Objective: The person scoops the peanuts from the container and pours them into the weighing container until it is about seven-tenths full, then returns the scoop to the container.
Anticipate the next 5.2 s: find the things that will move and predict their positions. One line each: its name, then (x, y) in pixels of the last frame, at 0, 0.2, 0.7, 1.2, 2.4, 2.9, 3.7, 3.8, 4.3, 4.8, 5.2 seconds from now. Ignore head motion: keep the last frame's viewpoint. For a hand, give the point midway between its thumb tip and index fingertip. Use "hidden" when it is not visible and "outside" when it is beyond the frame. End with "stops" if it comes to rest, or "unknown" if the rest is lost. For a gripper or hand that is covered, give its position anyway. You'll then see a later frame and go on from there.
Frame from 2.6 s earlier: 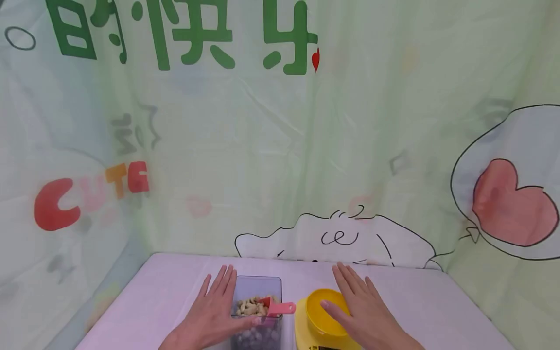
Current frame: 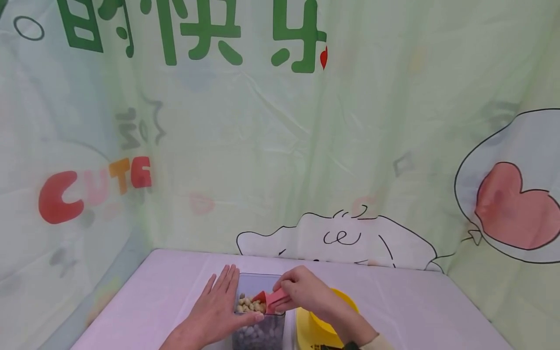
pink plastic scoop: (269, 300) (266, 300) (266, 301) (266, 300) (270, 298) (275, 297) (290, 283) (296, 281) (325, 279) (352, 288) (360, 294)
right hand: (287, 289) (283, 290) (282, 290) (289, 287) (301, 287) (309, 284) (327, 273) (332, 271) (362, 272) (391, 284) (399, 290)

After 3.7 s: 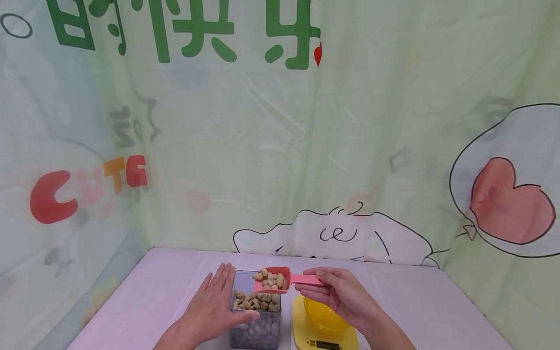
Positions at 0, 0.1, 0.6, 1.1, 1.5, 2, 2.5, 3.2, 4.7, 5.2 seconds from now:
pink plastic scoop: (286, 280) (292, 278) (321, 276) (348, 285) (356, 290) (357, 295) (357, 297) (357, 295) (322, 275) (299, 274)
left hand: (259, 288) (258, 288) (283, 282) (319, 294) (333, 301) (333, 306) (332, 306) (332, 309) (289, 275) (267, 279)
right hand: (322, 270) (327, 268) (357, 268) (386, 280) (394, 286) (395, 288) (393, 289) (393, 288) (359, 267) (334, 264)

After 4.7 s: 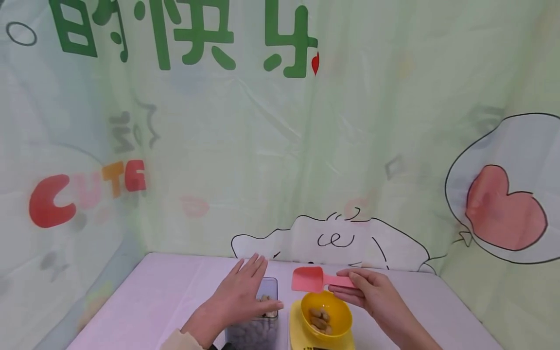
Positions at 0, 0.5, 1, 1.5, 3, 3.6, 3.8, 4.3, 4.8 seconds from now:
pink plastic scoop: (319, 280) (297, 279) (273, 286) (269, 300) (252, 302) (256, 302) (258, 301) (262, 297) (268, 296)
left hand: (286, 280) (264, 284) (258, 288) (257, 288) (257, 290) stops
right hand: (356, 272) (331, 269) (306, 274) (290, 287) (274, 290) (283, 290) (287, 288) (295, 285) (302, 284)

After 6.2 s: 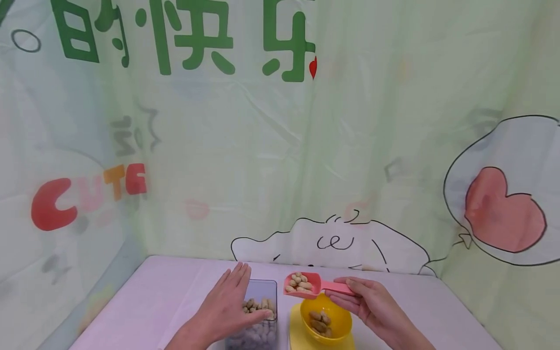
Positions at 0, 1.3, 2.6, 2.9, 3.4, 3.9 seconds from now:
pink plastic scoop: (317, 286) (354, 296) (353, 303) (354, 303) (354, 300) (346, 293)
left hand: (273, 288) (333, 307) (330, 317) (330, 316) (331, 315) (324, 300)
right hand: (353, 278) (394, 291) (388, 294) (387, 294) (388, 291) (381, 285)

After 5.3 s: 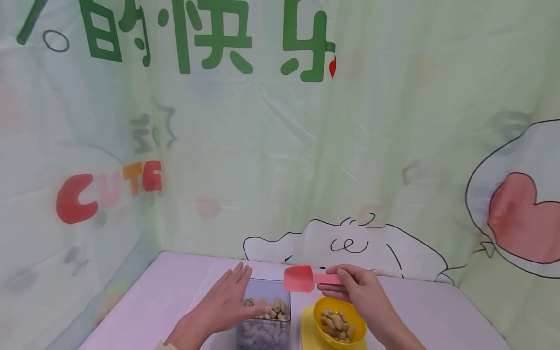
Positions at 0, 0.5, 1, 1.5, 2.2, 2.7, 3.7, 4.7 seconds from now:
pink plastic scoop: (310, 279) (293, 285) (284, 291) (276, 300) (272, 308) (271, 309) (267, 307) (265, 306)
right hand: (344, 270) (324, 277) (305, 286) (294, 292) (292, 296) (288, 299) (286, 295) (286, 294)

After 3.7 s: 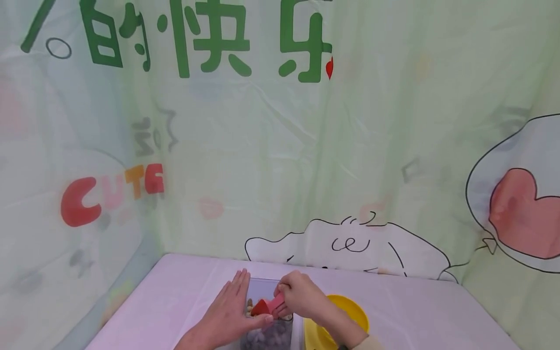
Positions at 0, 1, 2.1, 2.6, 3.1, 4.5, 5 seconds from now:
pink plastic scoop: (269, 306) (267, 306) (275, 302) (279, 301) (285, 298) (333, 291) (350, 295)
right hand: (288, 294) (287, 293) (304, 288) (311, 289) (319, 286) (370, 285) (387, 290)

